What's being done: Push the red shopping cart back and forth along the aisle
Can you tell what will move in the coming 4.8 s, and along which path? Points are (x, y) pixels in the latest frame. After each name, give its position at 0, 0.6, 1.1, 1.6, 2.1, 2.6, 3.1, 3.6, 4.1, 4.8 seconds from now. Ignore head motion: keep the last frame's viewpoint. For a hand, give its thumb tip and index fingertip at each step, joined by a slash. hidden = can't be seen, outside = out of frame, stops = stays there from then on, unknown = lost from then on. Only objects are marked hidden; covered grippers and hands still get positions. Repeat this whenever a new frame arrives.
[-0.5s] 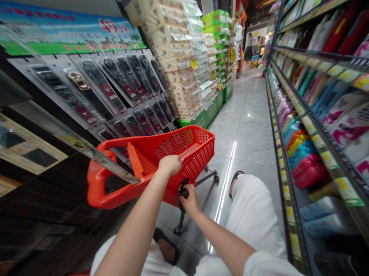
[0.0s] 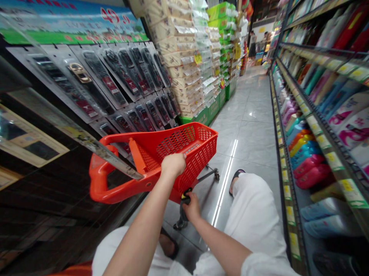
small red shopping cart: (173, 163) (174, 161) (174, 158) (164, 166) (160, 167) (159, 165) (157, 165) (160, 163) stops
gray and yellow cleaning cloth: (185, 200) (193, 182) (196, 146) (176, 163) (169, 167) (163, 171) (212, 141) (181, 162) (178, 165) (193, 156)
left hand: (185, 156)/(181, 162) (185, 155)/(182, 160) (177, 163)/(184, 160) (95, 139)/(132, 146) (98, 137)/(133, 152) (94, 139)/(130, 153) (93, 139)/(127, 155) (112, 133)/(141, 146) (112, 132)/(139, 148) (109, 132)/(137, 147)
right hand: (186, 202)/(186, 194) (195, 179)/(197, 173) (198, 151)/(196, 142) (181, 167)/(169, 157) (175, 169)/(161, 162) (158, 178)/(153, 170) (208, 140)/(210, 136) (177, 165)/(176, 160) (178, 168)/(173, 163) (192, 154)/(193, 149)

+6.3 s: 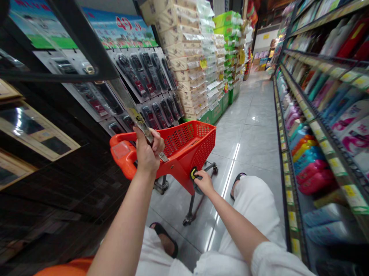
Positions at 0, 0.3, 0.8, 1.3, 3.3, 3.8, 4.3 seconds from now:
small red shopping cart: (178, 153) (181, 150) (184, 147) (185, 148) (186, 147) (182, 151) (176, 153)
gray and yellow cleaning cloth: (195, 177) (201, 155) (203, 153) hidden (203, 177) (189, 184) (182, 179)
left hand: (133, 124)/(154, 139) (133, 124)/(157, 139) (134, 123)/(158, 140) (138, 123)/(161, 139) (141, 122)/(162, 138) (142, 121)/(162, 136) (140, 123)/(163, 137)
right hand: (196, 178)/(194, 173) (199, 158)/(201, 151) (202, 154)/(205, 148) unknown

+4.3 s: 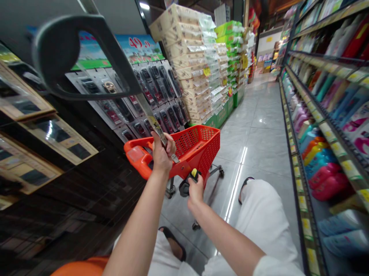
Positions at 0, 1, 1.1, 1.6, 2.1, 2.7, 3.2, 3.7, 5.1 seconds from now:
small red shopping cart: (183, 156) (178, 162) (177, 162) (174, 163) (175, 161) (171, 163) (168, 166) (165, 170) (163, 175)
gray and yellow cleaning cloth: (189, 182) (188, 158) (182, 164) (176, 167) (170, 154) (141, 119) (174, 162) (134, 95) (87, 98)
left hand: (152, 130)/(171, 142) (149, 135)/(169, 144) (148, 135)/(168, 143) (148, 135)/(167, 144) (149, 138)/(165, 141) (152, 138)/(161, 148) (152, 138)/(171, 140) (152, 141)/(168, 141) (144, 146)/(165, 140)
right hand: (190, 175)/(193, 168) (188, 159)/(184, 154) (183, 166)/(180, 160) (177, 176)/(174, 171) (170, 163)/(164, 158) (140, 128)/(135, 123) (177, 170)/(170, 167) (138, 110)/(132, 97) (110, 109)/(93, 109)

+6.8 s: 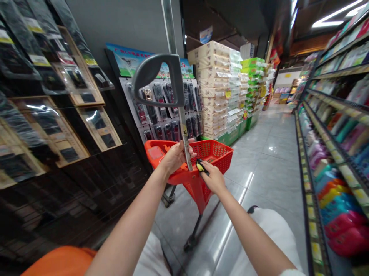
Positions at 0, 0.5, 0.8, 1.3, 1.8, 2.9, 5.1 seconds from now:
small red shopping cart: (193, 166) (195, 162) (196, 159) (195, 160) (192, 160) (196, 159) (211, 156)
gray and yellow cleaning cloth: (202, 167) (204, 182) (201, 173) (192, 171) (189, 170) (208, 182) (213, 200)
left hand: (185, 141)/(194, 141) (191, 139)/(198, 139) (194, 138)/(200, 138) (197, 138)/(202, 139) (198, 137)/(204, 141) (195, 137)/(202, 141) (203, 141)/(205, 144)
right hand: (202, 173)/(197, 163) (201, 186)/(201, 174) (198, 180)/(199, 167) (192, 180)/(188, 166) (191, 181)/(184, 169) (204, 186)/(205, 176) (213, 193)/(214, 192)

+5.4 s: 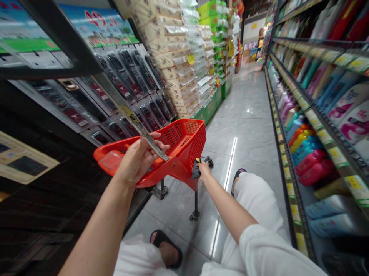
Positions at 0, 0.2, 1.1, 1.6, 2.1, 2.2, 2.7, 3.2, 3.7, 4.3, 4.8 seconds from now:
small red shopping cart: (168, 153) (167, 155) (165, 159) (164, 159) (162, 158) (162, 158) (167, 160) (168, 159) (165, 159) (158, 161) (150, 165)
gray and yellow cleaning cloth: (195, 169) (192, 159) (178, 155) (182, 164) (187, 154) (181, 160) (197, 155) (195, 161) (193, 159) (177, 152) (158, 164)
left hand: (149, 136)/(160, 137) (147, 137)/(160, 136) (143, 142)/(156, 140) (141, 144)/(155, 142) (141, 143)/(155, 141) (142, 142)/(156, 141) (139, 145)/(155, 143) (142, 144)/(156, 142) (142, 144)/(157, 141) (150, 133)/(164, 133) (121, 134)/(144, 138)

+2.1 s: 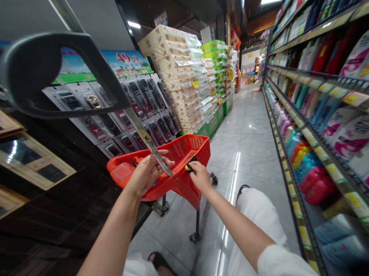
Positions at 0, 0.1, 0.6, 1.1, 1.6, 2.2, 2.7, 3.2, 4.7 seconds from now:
small red shopping cart: (172, 168) (172, 168) (176, 170) (177, 169) (174, 169) (168, 171) (160, 174) (158, 181) (173, 176)
gray and yellow cleaning cloth: (191, 166) (186, 172) (201, 168) (199, 174) (197, 172) (184, 164) (167, 173) (172, 179) hidden
left hand: (157, 155)/(167, 154) (158, 154)/(167, 153) (156, 156)/(167, 155) (158, 156)/(167, 154) (158, 156)/(168, 154) (164, 147)/(174, 147) (140, 147)/(156, 151) unknown
right hand: (193, 173)/(186, 165) (188, 180)/(180, 170) (200, 170)/(199, 164) (198, 175)/(196, 172) (196, 172)/(197, 168) (185, 169)/(179, 162) (170, 183)/(162, 175) (169, 179)/(169, 177) unknown

